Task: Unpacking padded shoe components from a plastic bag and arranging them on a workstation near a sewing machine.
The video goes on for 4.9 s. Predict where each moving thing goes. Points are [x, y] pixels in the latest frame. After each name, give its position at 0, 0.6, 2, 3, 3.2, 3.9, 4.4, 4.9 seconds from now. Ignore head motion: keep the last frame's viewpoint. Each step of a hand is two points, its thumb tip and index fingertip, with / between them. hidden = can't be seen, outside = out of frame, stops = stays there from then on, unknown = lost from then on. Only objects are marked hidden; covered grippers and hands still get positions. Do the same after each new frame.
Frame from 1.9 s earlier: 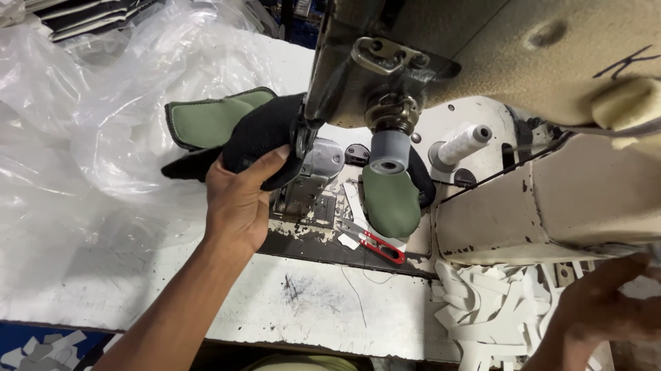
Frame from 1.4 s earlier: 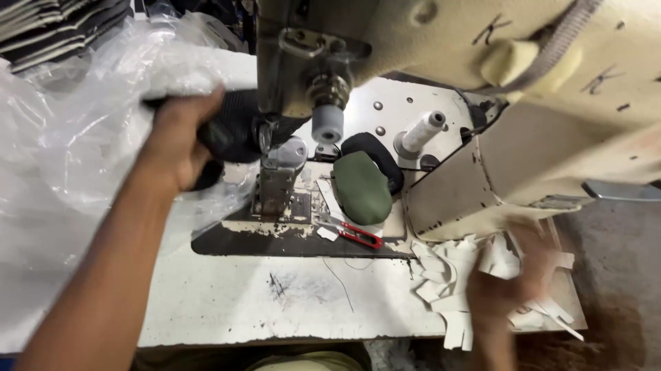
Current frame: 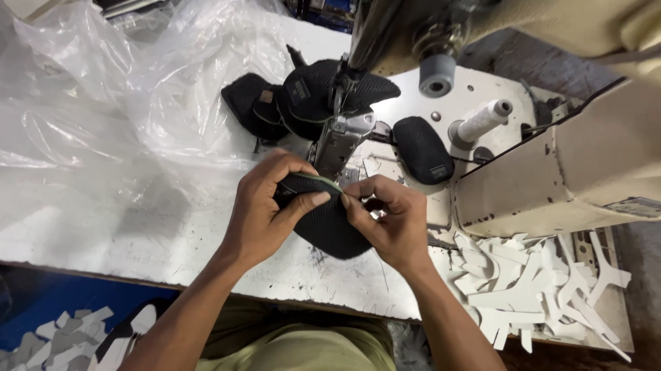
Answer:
black padded shoe tongue with green lining: [328, 216] [312, 155] [305, 145] [297, 126] [297, 115] [273, 120] [262, 154] [290, 155]
left hand: [329, 196]/[315, 178] [318, 106]/[316, 99] [295, 205]/[277, 179] [295, 144]/[304, 120] [295, 135]/[302, 112] [301, 146]/[296, 130] [249, 162]/[250, 155] [291, 167]/[286, 154]
right hand: [347, 200]/[350, 194] [337, 127]/[347, 132] [336, 164]/[315, 173] [632, 269]/[628, 290] [635, 264]/[624, 284] [633, 245]/[649, 244] [572, 239]/[589, 232] [327, 146]/[319, 162]

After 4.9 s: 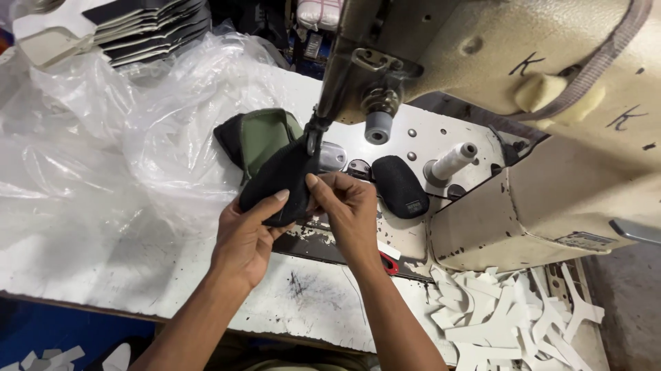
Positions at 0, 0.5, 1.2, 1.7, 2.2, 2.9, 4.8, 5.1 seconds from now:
black padded shoe tongue with green lining: [399, 187] [399, 187] [399, 187] [401, 181] [356, 238] [295, 234] [280, 157] [284, 152]
black padded shoe tongue with green lining: [279, 183] [275, 157] [296, 137] stops
left hand: [281, 195]/[277, 184] [284, 166]/[276, 157] [289, 107]/[297, 116] [274, 197]/[278, 199] [358, 244]/[353, 197] [302, 235]/[292, 217] [282, 160]/[284, 146] [284, 149]/[287, 141]
right hand: [314, 176]/[307, 191] [590, 269]/[610, 258] [502, 258]/[508, 245] [399, 205]/[403, 191] [391, 239]/[372, 238] [315, 235]/[312, 222] [593, 275]/[599, 276] [609, 273]/[601, 280]

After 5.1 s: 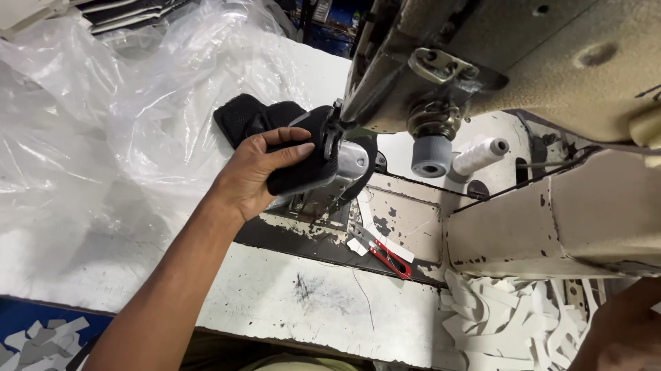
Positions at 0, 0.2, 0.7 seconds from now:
left hand: [305, 148]/[309, 136] [298, 139]/[303, 129] [298, 176]/[297, 160]
right hand: outside/[654, 298] [646, 294]/[630, 300] [650, 303]/[630, 327]

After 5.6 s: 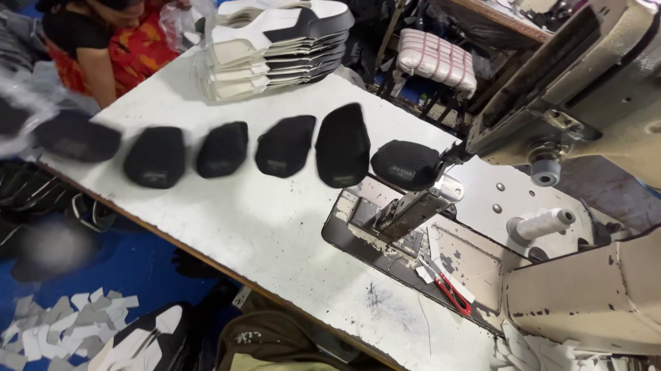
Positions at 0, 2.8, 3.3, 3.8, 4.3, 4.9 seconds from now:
black padded shoe tongue with green lining: [405, 165] [372, 144] [341, 179] [336, 181] [346, 179] [323, 213]
red thread snips: [448, 289] [448, 289] [448, 289] [452, 263] [383, 219] [459, 267]

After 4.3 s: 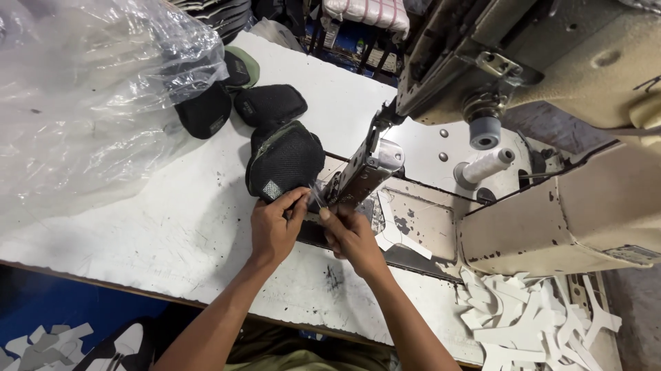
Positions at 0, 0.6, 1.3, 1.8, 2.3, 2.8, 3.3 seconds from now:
black padded shoe tongue with green lining: [284, 162] [262, 206] [199, 209] [191, 191] hidden hidden hidden
black padded shoe tongue with green lining: [262, 137] [262, 137] [241, 149] hidden hidden hidden hidden
black padded shoe tongue with green lining: [270, 105] [270, 105] [270, 105] [249, 196] [236, 247] [239, 249] outside
black padded shoe tongue with green lining: [239, 69] [239, 69] [239, 69] [239, 69] [278, 201] hidden hidden
black padded shoe tongue: [203, 109] [203, 109] [203, 109] [203, 109] [213, 146] [236, 153] hidden
red thread snips: [322, 203] [411, 234] [431, 229] stops
left hand: [305, 198]/[306, 188] [253, 219]/[246, 246] [208, 234]/[196, 253] [231, 217]/[201, 187] [246, 255]/[226, 197] [253, 248]/[243, 179] outside
right hand: [325, 211]/[326, 226] [406, 232]/[415, 226] [247, 155]/[273, 120] [247, 245]/[245, 224] [231, 182]/[241, 142] [260, 204]/[251, 190] [316, 251]/[322, 236]

